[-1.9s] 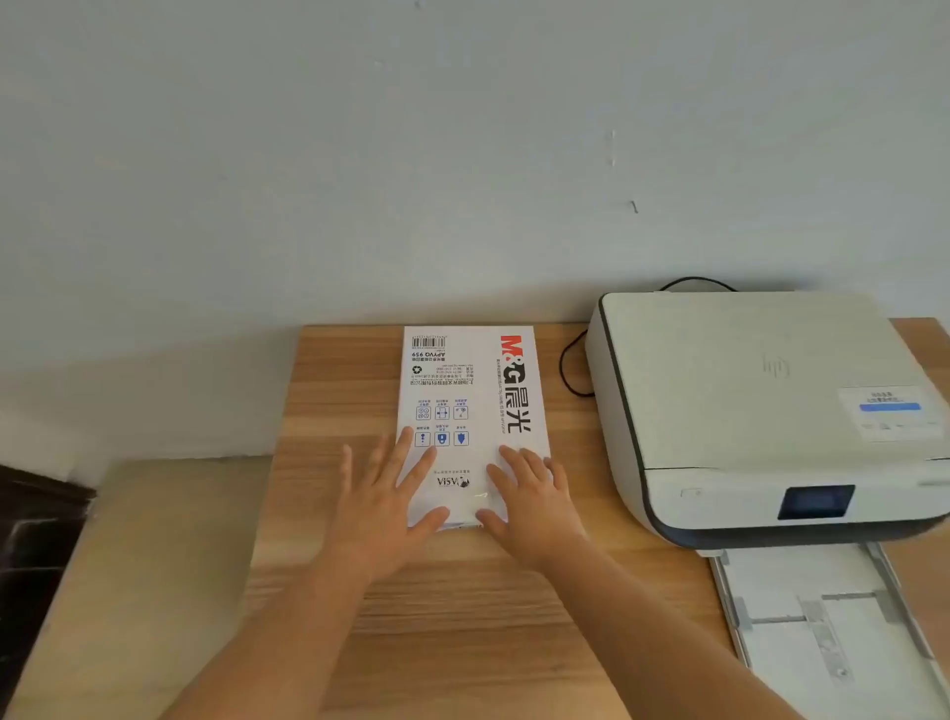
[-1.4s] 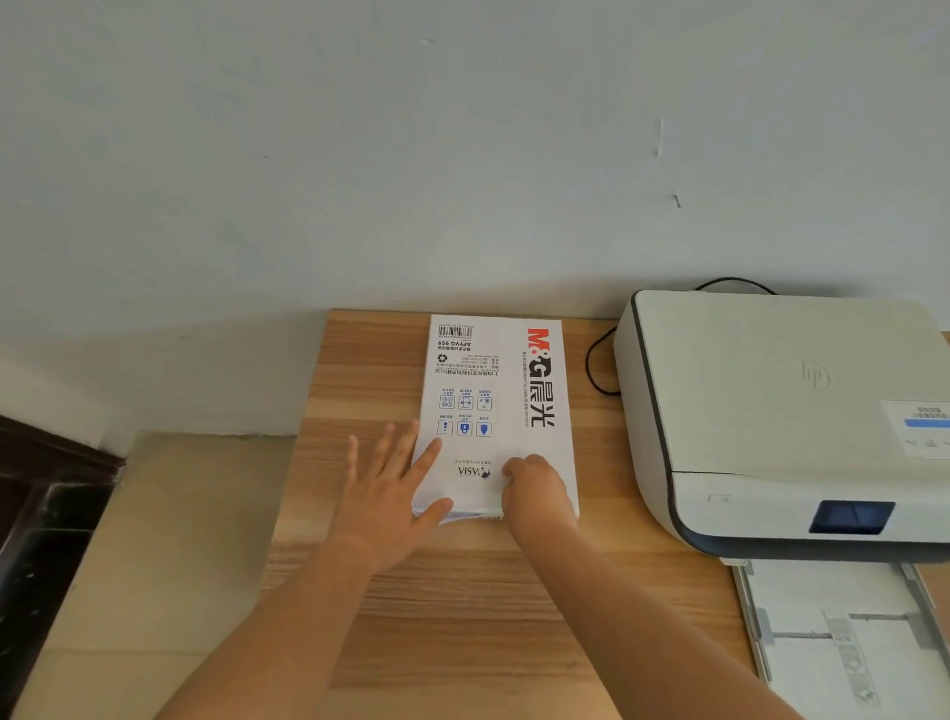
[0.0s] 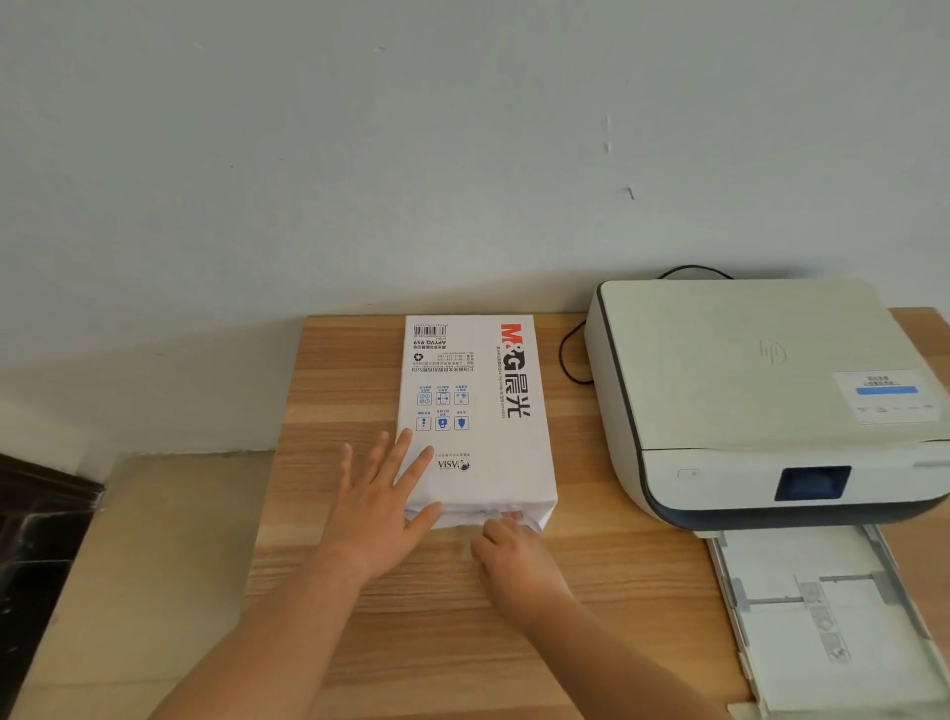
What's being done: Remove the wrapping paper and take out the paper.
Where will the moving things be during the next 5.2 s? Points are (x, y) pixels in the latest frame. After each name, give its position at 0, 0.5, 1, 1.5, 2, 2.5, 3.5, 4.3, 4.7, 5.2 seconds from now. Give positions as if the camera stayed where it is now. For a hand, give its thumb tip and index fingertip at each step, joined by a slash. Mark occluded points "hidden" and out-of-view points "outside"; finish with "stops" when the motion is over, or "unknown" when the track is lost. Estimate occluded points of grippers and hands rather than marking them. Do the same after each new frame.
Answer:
thin stack of white paper sheets: hidden hidden hidden hidden hidden hidden (476, 490) (480, 493) (483, 498) (475, 543)
left hand: (440, 500)/(428, 439) (444, 515)/(432, 454) (439, 525)/(432, 466) (478, 533)/(473, 469) (500, 523)/(501, 471) (509, 481)/(491, 472) (463, 512)/(456, 492) (446, 498)/(455, 484) (426, 555)/(450, 522) (426, 633)/(456, 602)
right hand: (503, 587)/(489, 576) (500, 563)/(499, 555) (537, 521)/(532, 466) (561, 529)/(560, 473) (554, 529)/(559, 480) (509, 498)/(505, 480) (505, 480)/(508, 463) (505, 479)/(505, 467) (502, 488)/(502, 474) (544, 526)/(549, 506)

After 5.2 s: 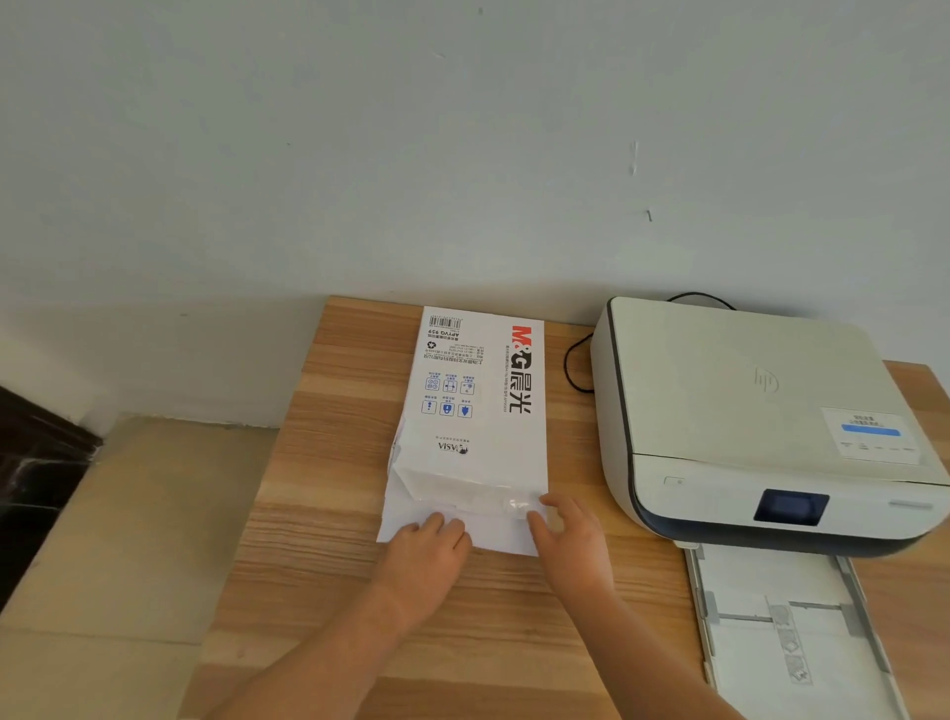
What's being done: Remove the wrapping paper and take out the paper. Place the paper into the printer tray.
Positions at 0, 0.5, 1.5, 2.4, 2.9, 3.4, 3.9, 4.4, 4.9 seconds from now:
thin stack of white paper sheets: (465, 523) (466, 533) (467, 566) (459, 589) (466, 604) (470, 649) (478, 675) (635, 653) outside
left hand: (408, 600)/(440, 574) (406, 516)/(390, 493) (391, 556)/(394, 544) (379, 574)/(388, 532) (377, 615)/(380, 581) (363, 631)/(352, 637) (318, 659)/(325, 645) (456, 691)/(474, 679) outside
right hand: (532, 512)/(539, 496) (525, 548)/(526, 538) (533, 576)/(528, 565) (524, 586)/(533, 559) (540, 616)/(543, 593) (567, 661)/(577, 658) (641, 704)/(639, 655) (780, 713)/(783, 663) outside

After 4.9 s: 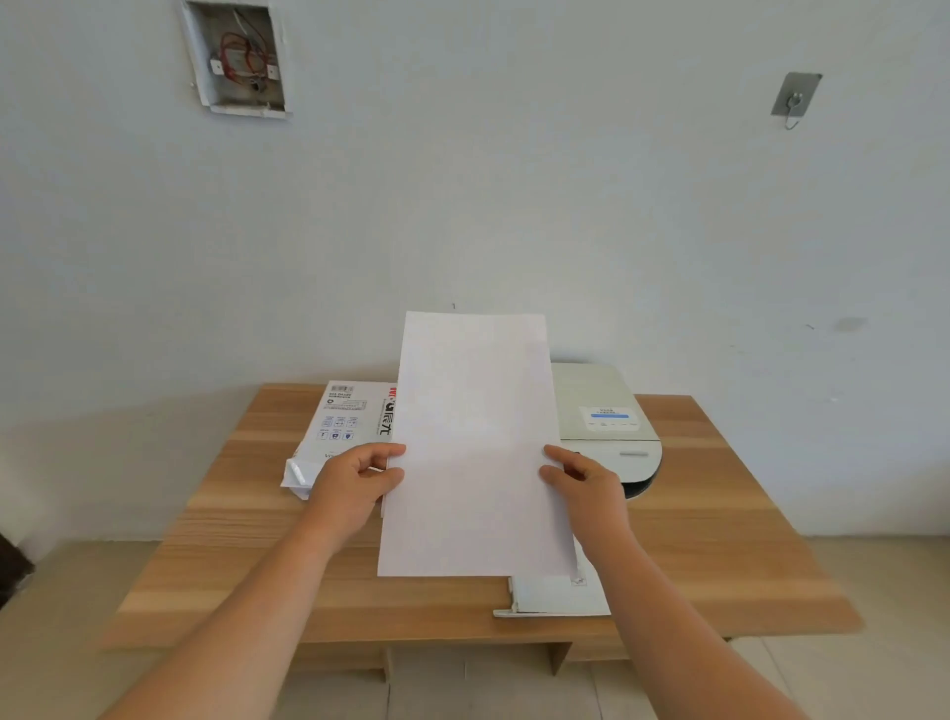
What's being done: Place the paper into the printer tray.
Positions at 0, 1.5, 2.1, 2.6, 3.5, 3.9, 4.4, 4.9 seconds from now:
thin stack of white paper sheets: (477, 442) (608, 444) (613, 482) (615, 537) (610, 611) (607, 618) (599, 594) (587, 573)
left hand: (401, 472)/(405, 449) (554, 462)/(557, 444) (556, 495)/(556, 479) (550, 531)/(555, 526) (554, 637)/(555, 628) (551, 647)/(555, 638) (545, 621)/(548, 612) (531, 595)/(535, 580)
right hand: (546, 467)/(545, 446) (667, 454)/(661, 440) (670, 484)/(665, 473) (673, 531)/(668, 527) (670, 629)/(666, 621) (670, 638)/(665, 630) (653, 621)/(651, 610) (638, 585)/(635, 575)

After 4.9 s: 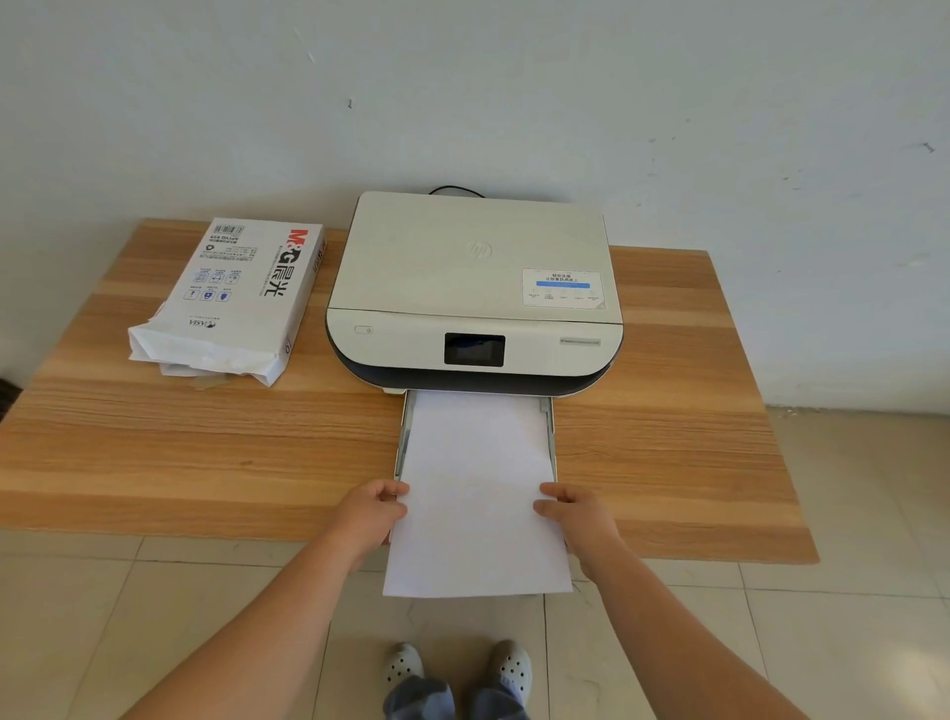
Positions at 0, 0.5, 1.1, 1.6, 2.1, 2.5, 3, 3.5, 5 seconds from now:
thin stack of white paper sheets: (477, 487) (477, 466) (475, 459) stops
left hand: (399, 509)/(409, 491) (405, 473)/(405, 453) (458, 539)/(469, 483) (460, 515)/(467, 467) (444, 508)/(453, 460) (438, 507)/(453, 458) stops
right hand: (536, 505)/(540, 489) (534, 476)/(538, 453) (494, 533)/(494, 473) (488, 526)/(483, 470) (509, 512)/(498, 464) (510, 513)/(493, 467) (507, 508)/(498, 448) stops

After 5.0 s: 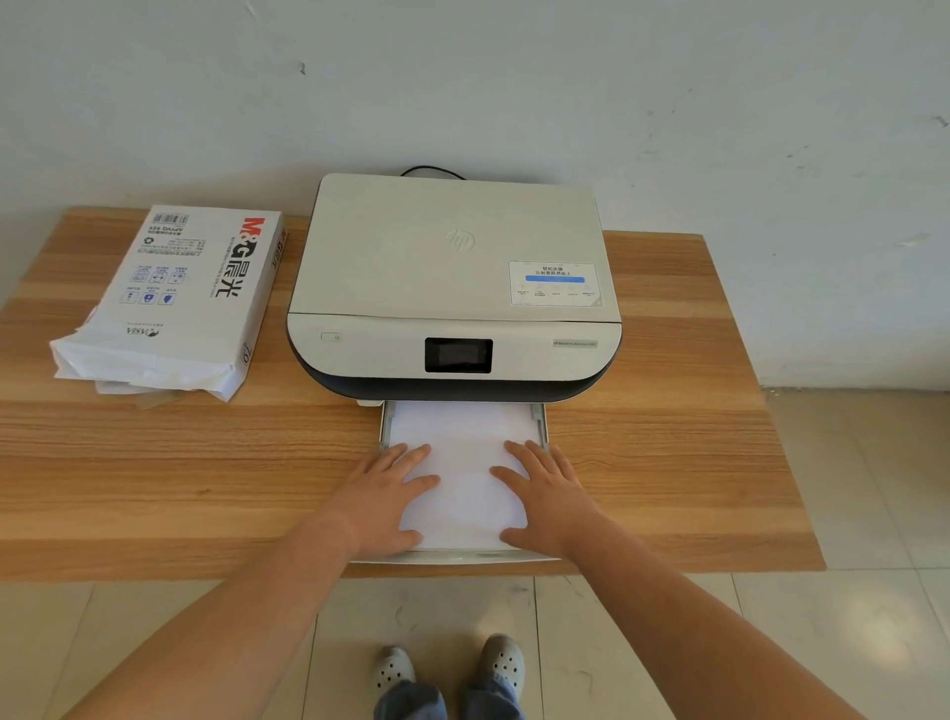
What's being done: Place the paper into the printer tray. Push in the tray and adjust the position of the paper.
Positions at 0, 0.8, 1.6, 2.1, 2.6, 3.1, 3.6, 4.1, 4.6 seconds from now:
left hand: (421, 529)/(440, 470) (427, 526)/(446, 462) (426, 524)/(448, 463) (397, 439)/(390, 426) (386, 440)/(377, 463) (383, 443)/(382, 462) (389, 442)/(385, 456) (391, 444)/(388, 451) (414, 454)/(398, 469)
right hand: (501, 526)/(493, 460) (491, 528)/(484, 456) (491, 523)/(484, 454) (554, 431)/(555, 443) (545, 449)/(549, 466) (549, 452)/(548, 460) (548, 452)/(544, 461) (550, 456)/(545, 462) (523, 452)/(542, 470)

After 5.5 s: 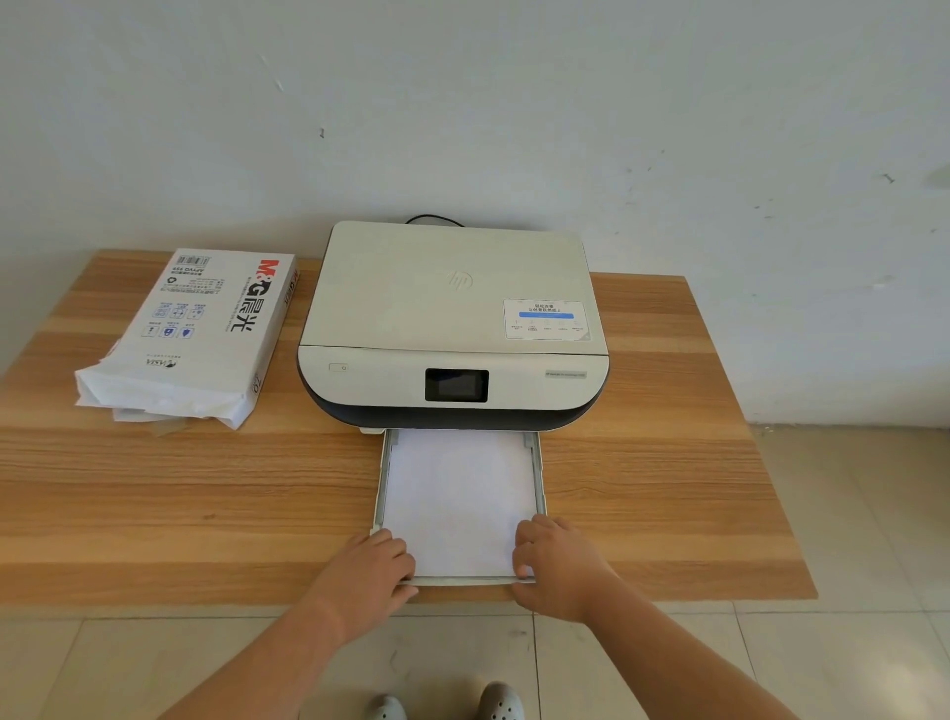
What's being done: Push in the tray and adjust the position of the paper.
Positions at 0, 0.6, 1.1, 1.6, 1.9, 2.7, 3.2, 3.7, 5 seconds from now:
thin stack of white paper sheets: (460, 500) (461, 499) (461, 494) (462, 486) (463, 479) (460, 464) (460, 452) (460, 445) (461, 437)
printer paper tray: (460, 509) (461, 508) (461, 502) (462, 494) (463, 486) (461, 469) (460, 458) (460, 450) (461, 440)
left hand: (420, 589)/(410, 585) (421, 589)/(421, 557) (422, 568)/(419, 484) (427, 550)/(424, 469) (427, 539)/(423, 458) (423, 503)/(420, 425) (420, 480)/(414, 398) (418, 468)/(414, 388) (400, 455)/(411, 396)
right hand: (515, 581)/(523, 576) (512, 585)/(506, 541) (508, 579)/(507, 503) (509, 550)/(504, 470) (506, 538)/(506, 459) (503, 505)/(502, 425) (504, 478)/(507, 395) (506, 468)/(508, 388) (512, 451)/(511, 390)

